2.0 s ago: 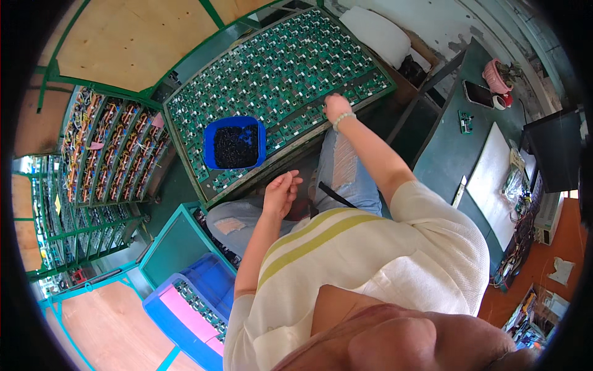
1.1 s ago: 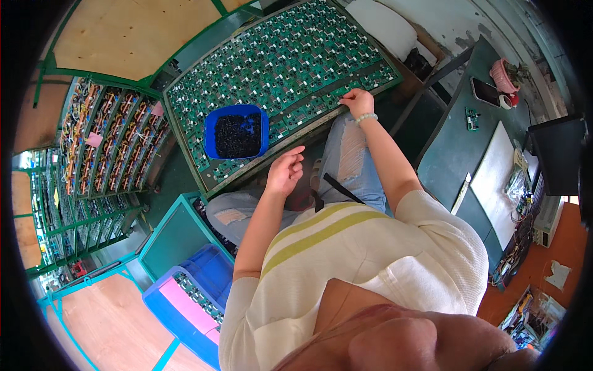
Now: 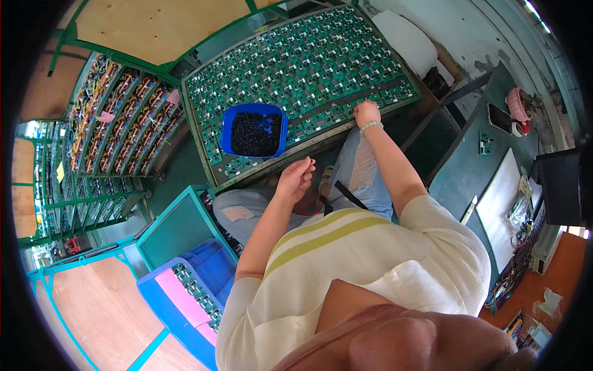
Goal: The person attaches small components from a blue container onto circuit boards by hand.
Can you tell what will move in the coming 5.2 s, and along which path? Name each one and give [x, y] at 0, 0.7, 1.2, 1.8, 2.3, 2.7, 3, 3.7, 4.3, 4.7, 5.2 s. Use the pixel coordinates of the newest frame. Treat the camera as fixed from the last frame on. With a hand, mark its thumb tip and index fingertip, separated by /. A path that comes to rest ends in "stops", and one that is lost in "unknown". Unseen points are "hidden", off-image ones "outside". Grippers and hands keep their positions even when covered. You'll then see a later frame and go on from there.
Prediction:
small black component: [312, 161] [313, 138] [360, 106] hidden hidden hidden hidden hidden hidden hidden hidden
small black component: hidden hidden hidden [293, 139] [314, 142] [330, 111] [341, 92] [368, 105] hidden hidden hidden
small black component: hidden hidden hidden hidden hidden hidden hidden hidden [336, 104] [347, 109] [376, 96]
left hand: [308, 160]/[313, 162] [307, 140]/[313, 146] [303, 151]/[308, 142] [288, 141]/[294, 141] [310, 143]/[313, 142] [326, 114]/[331, 118] [338, 93]/[344, 98] [329, 107]/[332, 112] [333, 108]/[334, 108] [344, 107]/[343, 114] [346, 119]/[349, 114]
right hand: [357, 113]/[357, 111] [325, 133]/[323, 130] [363, 107]/[365, 107] [361, 105]/[365, 105] [359, 102]/[360, 101] [339, 109]/[337, 108] [349, 97]/[346, 95] [373, 108]/[371, 106] [374, 106]/[376, 104] [352, 117]/[350, 110] [379, 99]/[379, 97]

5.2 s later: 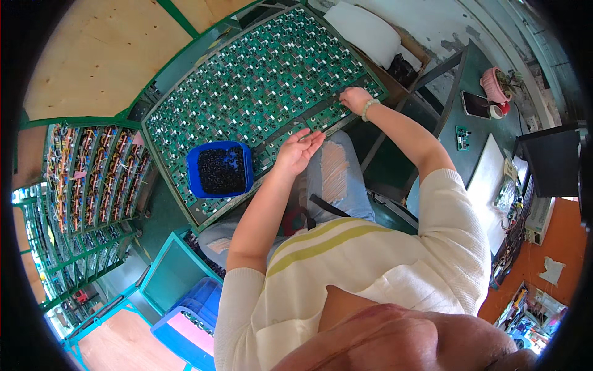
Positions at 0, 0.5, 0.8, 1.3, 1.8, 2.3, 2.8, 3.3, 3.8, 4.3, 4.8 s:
handful of small black components: hidden hidden hidden hidden hidden hidden hidden hidden [199, 173] [218, 175] [243, 177]
small black component: hidden hidden [301, 141] [295, 137] [354, 94] [355, 94] hidden hidden hidden hidden hidden
small black component: hidden hidden hidden hidden hidden hidden hidden hidden hidden [226, 163] [312, 77]
left hand: [310, 136]/[313, 130] [301, 135]/[309, 137] [298, 142]/[302, 143] [294, 142]/[292, 134] outside [252, 368]/[271, 353] [233, 171]/[217, 163] [208, 165]/[209, 166] [194, 168]/[196, 169] [219, 162]/[230, 161] [240, 166]/[251, 158]
right hand: [344, 104]/[343, 101] [340, 104]/[342, 102] [326, 113]/[325, 108] [302, 138]/[300, 138] [357, 95]/[362, 95] [358, 95]/[361, 95] [355, 93]/[361, 91] [354, 91]/[357, 93] [350, 93]/[351, 90] [237, 170]/[232, 162] [318, 83]/[317, 81]

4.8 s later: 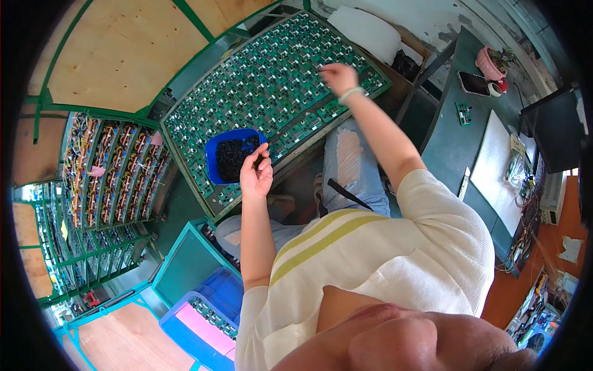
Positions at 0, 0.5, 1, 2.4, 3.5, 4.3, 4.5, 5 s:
handful of small black components: [258, 162] [260, 166] [269, 169] [292, 171] [287, 177] [294, 168] [292, 168] [286, 172]
small black component: [320, 71] [362, 87] hidden hidden hidden hidden hidden hidden
small black component: hidden hidden hidden [293, 154] [346, 108] hidden hidden hidden
small black component: hidden hidden hidden hidden hidden [294, 148] [326, 102] [361, 96]
left hand: [256, 152]/[267, 145] [253, 153]/[264, 148] [264, 155]/[271, 151] [292, 156]/[298, 158] [286, 159]/[296, 160] [289, 150]/[300, 156] [288, 153]/[300, 153] [288, 161]/[295, 154]
right hand: [325, 77]/[325, 75] [364, 88]/[367, 86] [363, 87]/[367, 86] [305, 149]/[304, 146] [348, 107]/[351, 106] [303, 152]/[303, 148] [331, 107]/[331, 104] [364, 97]/[368, 93]

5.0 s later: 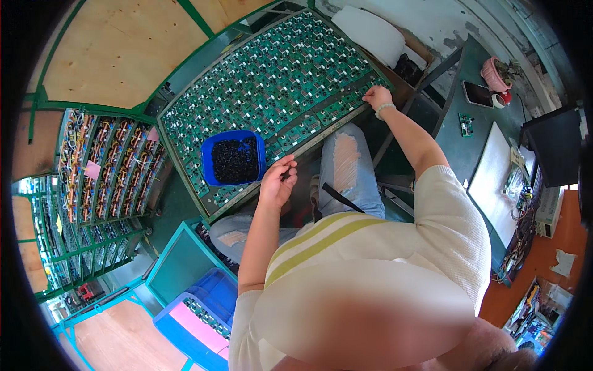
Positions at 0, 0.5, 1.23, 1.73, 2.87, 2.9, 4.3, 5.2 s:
small black component: hidden hidden hidden [296, 158] [375, 87] [375, 86] hidden hidden
left hand: [286, 164]/[293, 157] [288, 163]/[294, 161] [287, 162]/[293, 164] [290, 157]/[296, 162] [292, 162]/[297, 159] [291, 162]/[296, 160] [284, 156]/[296, 160] [284, 170]/[290, 169]
right hand: [366, 100]/[370, 96] [363, 101]/[368, 98] [365, 101]/[366, 99] [319, 121]/[316, 117] [376, 88]/[380, 87] [376, 87]/[380, 87] [338, 108]/[338, 103] [380, 79]/[380, 80]

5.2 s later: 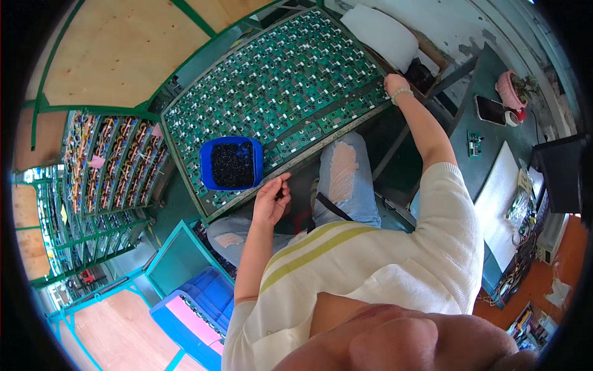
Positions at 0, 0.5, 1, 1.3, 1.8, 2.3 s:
handful of small black components: [280, 193] [287, 189] [294, 186] [281, 195] [265, 195] hidden
small black component: hidden [302, 167] [351, 88] hidden hidden hidden
left hand: [281, 179]/[287, 178] [299, 168]/[302, 170] [295, 172]/[306, 167] [277, 178]/[285, 178] [262, 181]/[268, 176] [211, 160]/[225, 150]
right hand: [391, 86]/[390, 86] [311, 168]/[304, 164] [354, 94]/[354, 90] [388, 93]/[388, 91] [386, 98]/[391, 95] [384, 93]/[387, 88]

